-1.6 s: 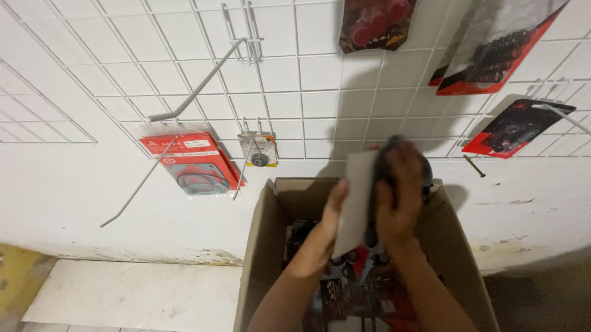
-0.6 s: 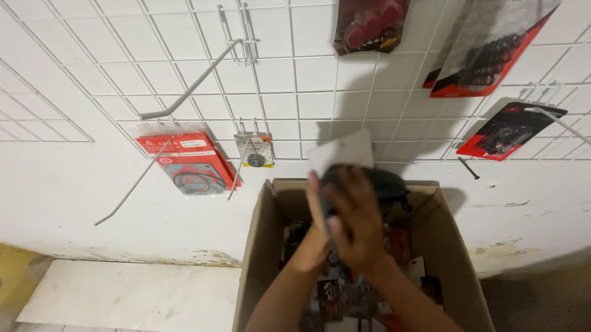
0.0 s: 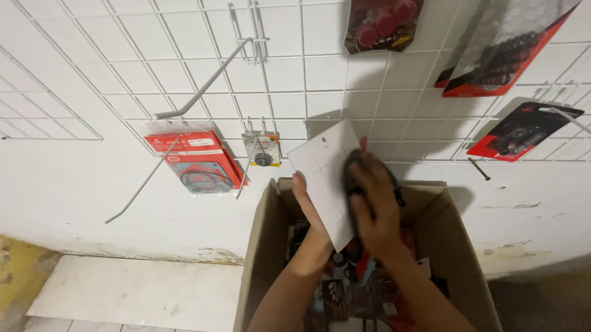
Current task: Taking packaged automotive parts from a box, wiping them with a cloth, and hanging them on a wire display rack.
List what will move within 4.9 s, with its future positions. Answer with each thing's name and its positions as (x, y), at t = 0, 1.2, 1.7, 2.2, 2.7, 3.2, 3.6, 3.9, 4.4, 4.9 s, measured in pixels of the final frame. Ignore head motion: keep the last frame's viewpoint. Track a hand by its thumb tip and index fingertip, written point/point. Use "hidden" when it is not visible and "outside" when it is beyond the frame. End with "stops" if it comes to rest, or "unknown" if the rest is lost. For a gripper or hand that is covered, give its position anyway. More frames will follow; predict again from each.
blister card of black ring seals with white back: (334, 182) (328, 183) (365, 200) (341, 190) (351, 199) (356, 198) (342, 186) (357, 198) (363, 188) (375, 192)
dark gray cloth: (365, 184) (372, 189) (381, 193) (391, 181) (425, 179) (404, 188) (327, 223) (380, 191) (361, 202) (368, 192)
left hand: (294, 178)/(338, 146) (279, 173)/(326, 137) (354, 151)/(370, 162) (289, 165)/(340, 137) (318, 157)/(353, 141) (316, 165)/(346, 137) (320, 170)/(335, 139) (335, 170)/(353, 141) (340, 171)/(355, 157) (365, 185)/(375, 153)
right hand: (347, 202)/(346, 171) (362, 218)/(349, 200) (379, 188)/(379, 157) (402, 167)/(407, 146) (439, 176)/(449, 166) (410, 175)/(420, 165) (321, 235)/(325, 203) (369, 183)/(379, 167) (358, 195)/(362, 179) (381, 182)/(385, 169)

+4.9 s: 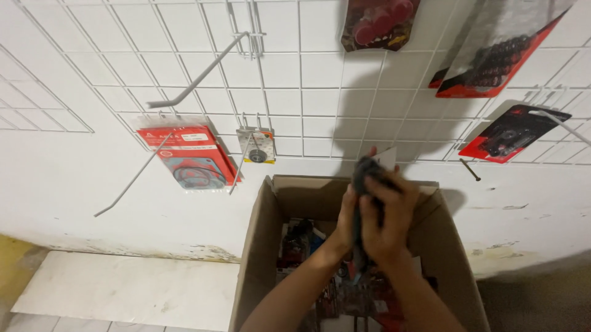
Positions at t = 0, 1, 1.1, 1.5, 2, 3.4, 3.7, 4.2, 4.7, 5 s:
blister card of black ring seals with white back: (374, 192) (363, 202) (371, 195) (377, 196) (372, 195) (326, 178) (322, 172) (339, 185) (368, 204) (367, 204)
dark gray cloth: (367, 192) (384, 184) (359, 194) (372, 188) (363, 190) (353, 192) (321, 227) (368, 184) (395, 186) (389, 185)
left hand: (365, 185)/(375, 152) (337, 163)/(362, 143) (342, 157)/(371, 148) (352, 172)/(372, 162) (349, 167)/(367, 159) (279, 160)/(316, 131) (284, 166)/(297, 129) (302, 160)/(330, 140) (348, 176)/(369, 155) (349, 182)/(370, 154)
right hand: (380, 182)/(385, 169) (379, 173)/(378, 161) (355, 193)/(356, 177) (371, 181)/(371, 169) (362, 186)/(362, 170) (341, 213)/(341, 202) (314, 250)/(313, 235) (359, 194)/(359, 184) (395, 173)/(394, 163) (385, 176)/(386, 166)

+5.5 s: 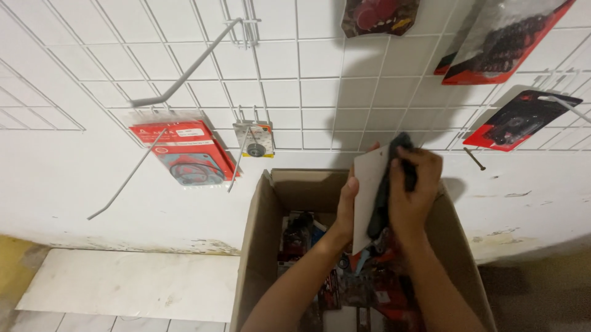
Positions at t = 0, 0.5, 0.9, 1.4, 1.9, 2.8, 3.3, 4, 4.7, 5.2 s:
blister card of black ring seals with white back: (371, 196) (376, 191) (376, 192) (374, 193) (344, 176) (378, 193) (368, 180) (368, 172) (390, 186) (394, 181)
dark gray cloth: (392, 177) (369, 188) (369, 187) (368, 185) (331, 201) (375, 191) (388, 198) (432, 176) (404, 171) (376, 181)
left hand: (354, 175)/(373, 146) (355, 173)/(367, 149) (358, 172)/(373, 151) (351, 165)/(371, 149) (318, 156)/(334, 133) (363, 175)/(372, 156) (369, 164)/(373, 134) (341, 159)/(356, 155) (374, 205)/(395, 183) (369, 203)/(387, 182)
right hand: (392, 163)/(393, 154) (370, 177)/(371, 168) (370, 177)/(372, 168) (382, 169)/(384, 159) (325, 226)/(328, 219) (372, 180)/(375, 176) (363, 191)/(389, 169) (425, 158)/(442, 145) (397, 179)/(402, 165) (372, 194)/(371, 174)

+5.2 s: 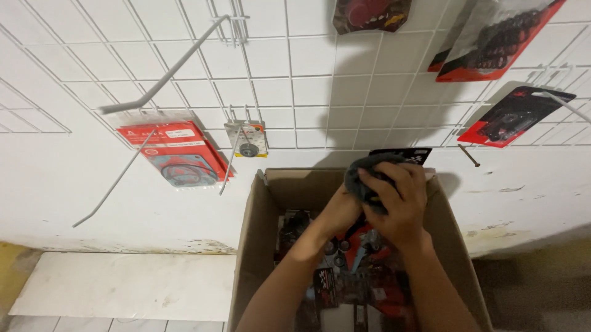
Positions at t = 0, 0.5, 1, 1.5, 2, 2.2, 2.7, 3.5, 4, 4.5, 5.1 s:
blister card of black ring seals with white back: (390, 180) (360, 172) (344, 162) (343, 160) (334, 158) (342, 157) (325, 154) (356, 182) (372, 194) (375, 195) (382, 199)
dark gray cloth: (372, 180) (370, 174) (341, 196) (346, 199) (364, 187) (347, 201) (334, 212) (396, 179) (411, 176) (413, 169) (394, 174)
left hand: (365, 202)/(383, 181) (343, 168)/(350, 167) (308, 136)/(330, 138) (313, 148)/(328, 147) (302, 146)/(328, 133) (306, 151)/(331, 139) (276, 146)/(302, 134) (318, 152)/(350, 156) (343, 156)/(337, 171) (354, 151)/(358, 165) (369, 173)/(381, 168)
right hand: (368, 193)/(367, 173) (367, 180)/(366, 168) (341, 204)/(336, 194) (343, 204)/(341, 197) (360, 195)/(357, 184) (350, 203)/(344, 193) (334, 225)/(328, 216) (384, 185)/(379, 175) (402, 174)/(402, 166) (401, 170)/(409, 162) (389, 175)/(392, 162)

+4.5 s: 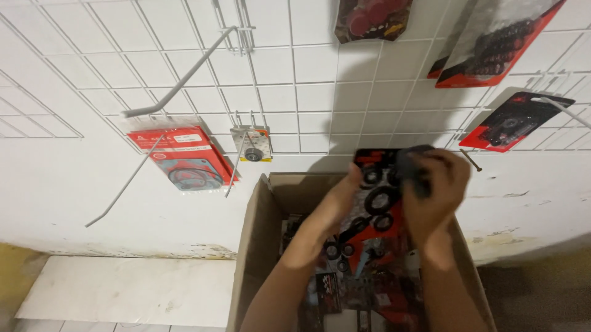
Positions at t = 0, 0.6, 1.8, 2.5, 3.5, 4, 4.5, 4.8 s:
blister card of black ring seals with white back: (377, 196) (383, 199) (351, 172) (377, 187) (341, 160) (332, 158) (322, 155) (323, 156)
dark gray cloth: (414, 169) (394, 174) (349, 193) (388, 179) (349, 199) (374, 180) (372, 189) (381, 185)
left hand: (355, 151)/(360, 166) (370, 174)/(383, 169) (314, 132)/(346, 146) (352, 143)/(370, 165) (294, 157)/(332, 143) (284, 158)/(323, 136) (266, 152)/(302, 132) (271, 145)/(309, 133)
right hand: (402, 170)/(410, 162) (390, 175)/(392, 162) (347, 202)/(339, 197) (384, 189)/(380, 182) (349, 210)/(337, 201) (369, 195)/(365, 184) (367, 205)/(363, 196) (375, 197)/(368, 187)

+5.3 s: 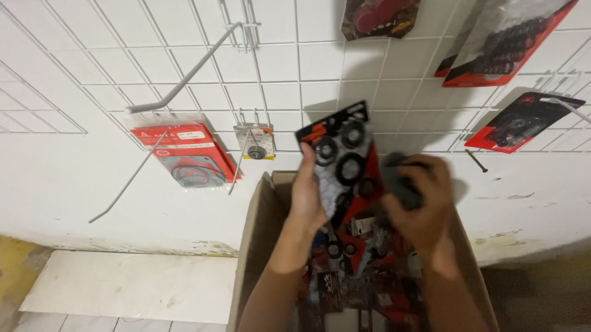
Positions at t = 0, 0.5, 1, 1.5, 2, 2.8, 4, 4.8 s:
blister card of black ring seals with white back: (344, 164) (372, 168) (365, 175) (372, 186) (380, 198) (378, 201) (362, 169) (380, 176)
dark gray cloth: (402, 181) (374, 190) (374, 177) (410, 178) (389, 182) (389, 175) (353, 197) (380, 180)
left hand: (301, 148)/(338, 143) (339, 147)/(372, 151) (330, 147)/(367, 155) (342, 147)/(370, 156) (375, 165)/(386, 163) (370, 164)/(377, 167) (320, 144)/(361, 154) (355, 158)/(385, 160)
right hand: (386, 186)/(396, 176) (378, 188)/(370, 173) (384, 190)/(367, 176) (411, 174)/(402, 157) (394, 184)/(378, 168) (395, 183)/(374, 169) (350, 206)/(345, 185) (373, 192)/(371, 164)

